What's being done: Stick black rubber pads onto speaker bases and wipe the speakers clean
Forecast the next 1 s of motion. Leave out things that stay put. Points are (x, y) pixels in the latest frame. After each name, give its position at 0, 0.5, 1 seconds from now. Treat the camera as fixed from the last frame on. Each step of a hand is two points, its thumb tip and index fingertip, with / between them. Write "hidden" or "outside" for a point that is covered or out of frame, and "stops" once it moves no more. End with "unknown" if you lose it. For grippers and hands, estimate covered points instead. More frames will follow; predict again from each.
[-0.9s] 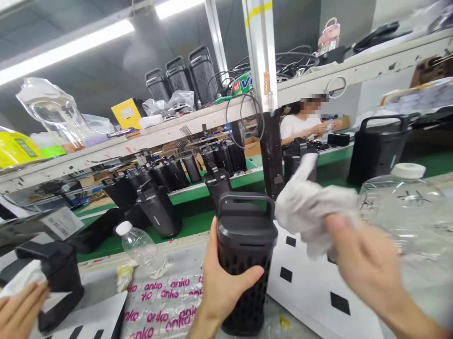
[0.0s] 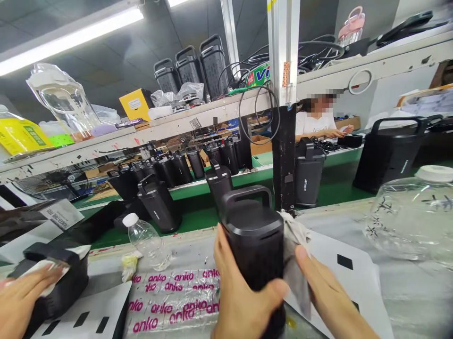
black speaker with handle: (255, 259) (294, 269) (307, 262)
left hand: (271, 274)/(217, 229) (313, 316)/(253, 235) (313, 319)/(262, 241)
right hand: (290, 242)/(277, 242) (310, 231)/(315, 242) unknown

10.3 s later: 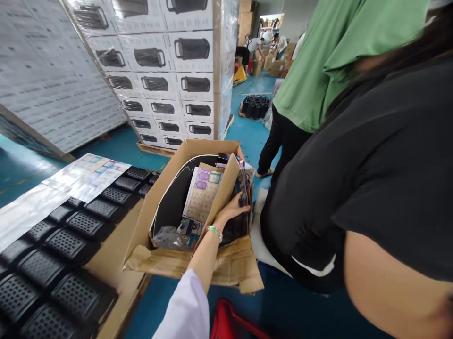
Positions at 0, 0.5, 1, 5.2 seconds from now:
brown cardboard sheet: (223, 193) (223, 187) (165, 182) (181, 150)
stack of printed sheets: (244, 179) (244, 179) (200, 193) (193, 178)
left hand: (252, 202)/(249, 194) (242, 211)/(238, 207) (188, 194)/(184, 192) (226, 201)/(225, 201)

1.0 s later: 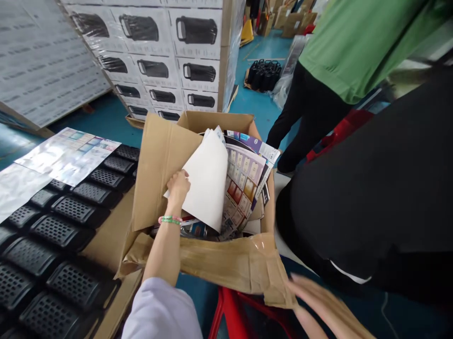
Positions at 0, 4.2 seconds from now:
brown cardboard sheet: (161, 165) (180, 124)
stack of printed sheets: (207, 179) (195, 159)
left hand: (191, 179)/(186, 177) (233, 186)/(231, 186)
right hand: (283, 287)/(276, 260) (242, 254)/(244, 247)

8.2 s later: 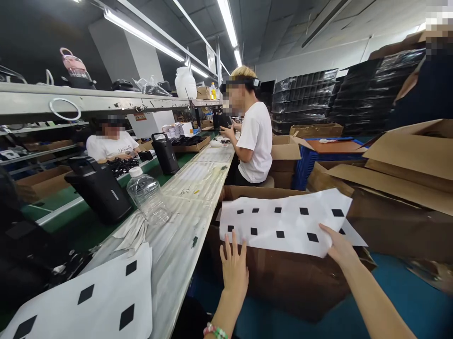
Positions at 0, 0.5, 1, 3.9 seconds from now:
white backing sheet with black squares: (283, 222) (282, 224) (266, 218) hidden
left hand: (243, 268)/(245, 239) (243, 245)/(248, 234) (227, 232)/(233, 225) unknown
right hand: (317, 220)/(316, 220) (278, 203)/(281, 200) (338, 234)/(335, 225) outside/(53, 316)

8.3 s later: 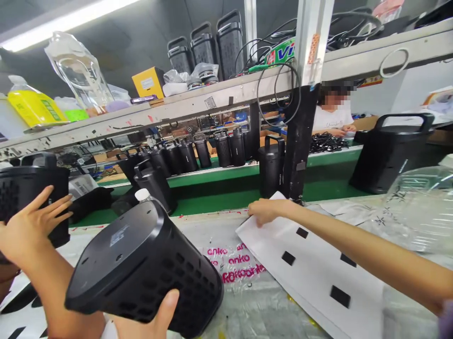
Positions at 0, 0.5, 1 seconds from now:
black speaker with handle: (149, 268) (172, 258) (201, 246)
sheet of black rubber pads: (315, 264) (262, 247) (272, 247)
right hand: (257, 223)/(254, 218) (323, 258)/(294, 261) (274, 252)/(288, 250)

